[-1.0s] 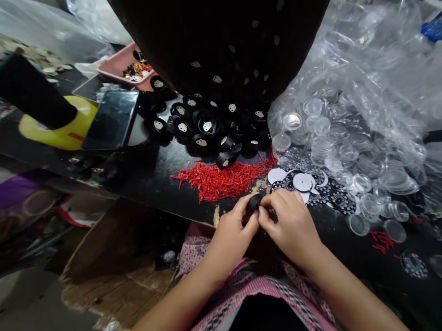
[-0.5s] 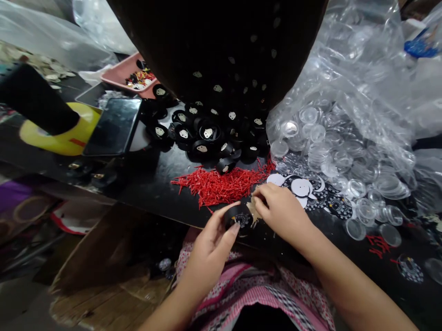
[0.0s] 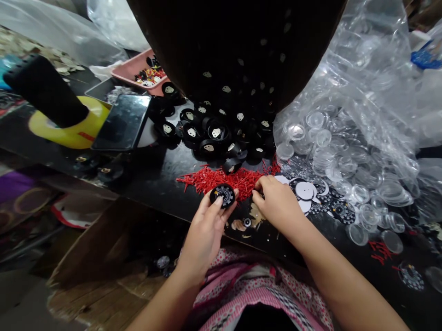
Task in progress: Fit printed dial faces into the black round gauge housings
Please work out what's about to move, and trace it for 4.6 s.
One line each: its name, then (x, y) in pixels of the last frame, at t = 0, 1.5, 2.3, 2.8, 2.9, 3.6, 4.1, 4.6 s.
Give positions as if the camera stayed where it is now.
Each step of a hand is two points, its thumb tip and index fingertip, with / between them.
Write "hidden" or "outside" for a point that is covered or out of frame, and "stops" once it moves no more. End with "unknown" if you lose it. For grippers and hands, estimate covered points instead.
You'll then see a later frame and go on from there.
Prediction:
black round gauge housing: (222, 196) (241, 202) (255, 202) (252, 213) (255, 208) (257, 204) (269, 225) (268, 212)
printed black dial face: (223, 196) (241, 202) (257, 204) hidden hidden hidden hidden (269, 213)
left hand: (223, 196)/(225, 188) (241, 202)/(247, 196) (257, 211)/(256, 199) (254, 218)/(253, 207) (255, 215)/(255, 205) (254, 211)/(255, 195) (286, 262)/(304, 240) (256, 207)/(269, 203)
right hand: (257, 190)/(256, 192) (262, 209)/(262, 209) (266, 211)/(264, 218) (263, 217)/(267, 229) (262, 217)/(269, 230) (271, 204)/(271, 209) (321, 161)/(319, 154) (284, 213)/(272, 198)

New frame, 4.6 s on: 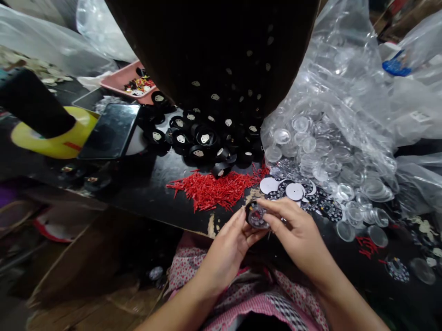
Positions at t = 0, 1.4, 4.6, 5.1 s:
left hand: (244, 210)/(257, 205) (215, 175)/(215, 168) unknown
right hand: (269, 214)/(258, 200) (264, 246)/(254, 252) unknown

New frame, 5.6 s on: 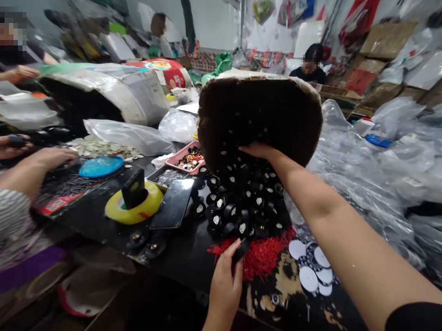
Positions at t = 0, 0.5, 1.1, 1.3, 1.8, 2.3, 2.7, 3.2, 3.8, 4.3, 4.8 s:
black round gauge housing: (241, 250) (239, 257) (267, 262) (269, 256) (275, 261) (287, 288) (298, 293) (294, 283) (300, 292) (273, 304) (245, 292)
printed black dial face: hidden hidden hidden hidden hidden (317, 266) (318, 277) (321, 284) (305, 294) (274, 304) (245, 292)
left hand: (238, 259)/(239, 243) (242, 264)/(234, 249) (268, 261)/(262, 253) (269, 260)/(262, 251) (276, 262)/(270, 255) (279, 276)/(283, 273) (283, 277)/(295, 278) (287, 279)/(291, 269) (302, 297)/(298, 276) (274, 308)/(272, 287) (246, 291)/(247, 282)
right hand: (242, 149)/(244, 148) (323, 297)/(315, 292) outside outside (330, 294)/(317, 280) (323, 273)/(317, 262) (326, 272)/(323, 270) (322, 281)/(317, 270) (306, 283)/(310, 284) (294, 293)/(287, 291) (264, 273)/(266, 274)

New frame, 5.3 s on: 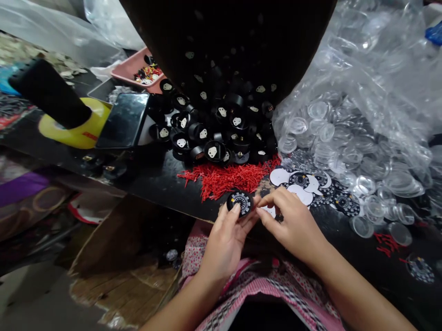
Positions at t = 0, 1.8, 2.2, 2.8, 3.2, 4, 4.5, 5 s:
black round gauge housing: (240, 203) (251, 210) (255, 207) (260, 202) (259, 209) (259, 204) (267, 210) (272, 199)
printed black dial face: (240, 203) (251, 209) (256, 207) (263, 205) hidden hidden (267, 211) (272, 199)
small red gauge needle: (258, 208) (267, 212) (268, 210) hidden hidden hidden hidden (272, 199)
left hand: (239, 202)/(244, 198) (251, 207)/(256, 200) unknown
right hand: (260, 210)/(261, 210) (271, 212)/(272, 217) (274, 212)/(275, 219) (272, 209)/(271, 218) (269, 215)/(268, 225) (265, 208)/(264, 212) (275, 210)/(273, 213) (332, 161)/(335, 155)

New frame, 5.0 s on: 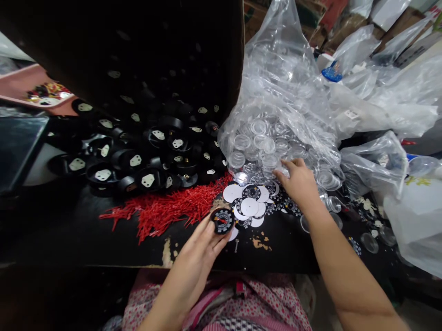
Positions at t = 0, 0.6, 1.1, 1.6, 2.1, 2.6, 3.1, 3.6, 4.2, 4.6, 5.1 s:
black round gauge housing: (222, 221) (219, 216) (229, 235) hidden hidden hidden hidden hidden hidden hidden hidden
black round gauge housing: hidden hidden hidden hidden (185, 224) (202, 242) (206, 229) (212, 226) (221, 235) (185, 242) (167, 233)
printed black dial face: hidden hidden hidden hidden hidden (251, 208) (232, 228) (232, 231) (224, 235) (187, 241) (168, 232)
left hand: (213, 218)/(220, 207) (210, 213)/(225, 209) (236, 238)/(237, 215) (114, 263)/(95, 235) (185, 231)/(171, 197) (195, 242)/(201, 232) (190, 224)/(207, 213) (199, 228)/(209, 210) (222, 242)/(224, 223) (189, 246)/(189, 230) (167, 233)/(172, 221)
right hand: (275, 171)/(278, 165) (216, 235)/(214, 205) (229, 206)/(233, 227) (199, 241)/(199, 250) (204, 234)/(201, 228) (248, 213)/(249, 200) (239, 222)/(239, 225) (234, 222)/(230, 219) (227, 230)/(227, 224) (213, 224)/(211, 226) (217, 216)/(222, 222)

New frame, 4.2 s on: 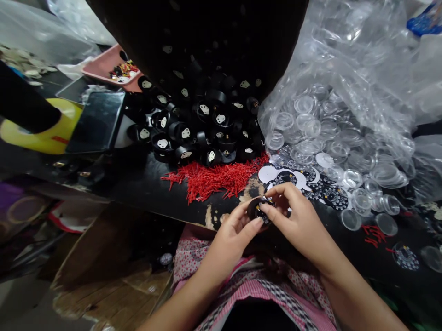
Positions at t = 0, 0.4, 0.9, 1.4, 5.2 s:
black round gauge housing: (258, 210) (226, 209) (212, 199) (232, 200) (254, 221)
printed black dial face: (262, 211) (227, 209) (213, 198) (233, 199) hidden
small red gauge needle: hidden hidden (251, 195) (267, 204) hidden
left hand: (260, 216)/(261, 199) (230, 213)/(229, 200) (213, 199)/(216, 190) (235, 196)/(236, 186) (260, 221)/(260, 202)
right hand: (265, 206)/(265, 200) (250, 199)/(248, 200) (255, 192)/(258, 199) (272, 204)/(273, 210) (259, 202)/(247, 201)

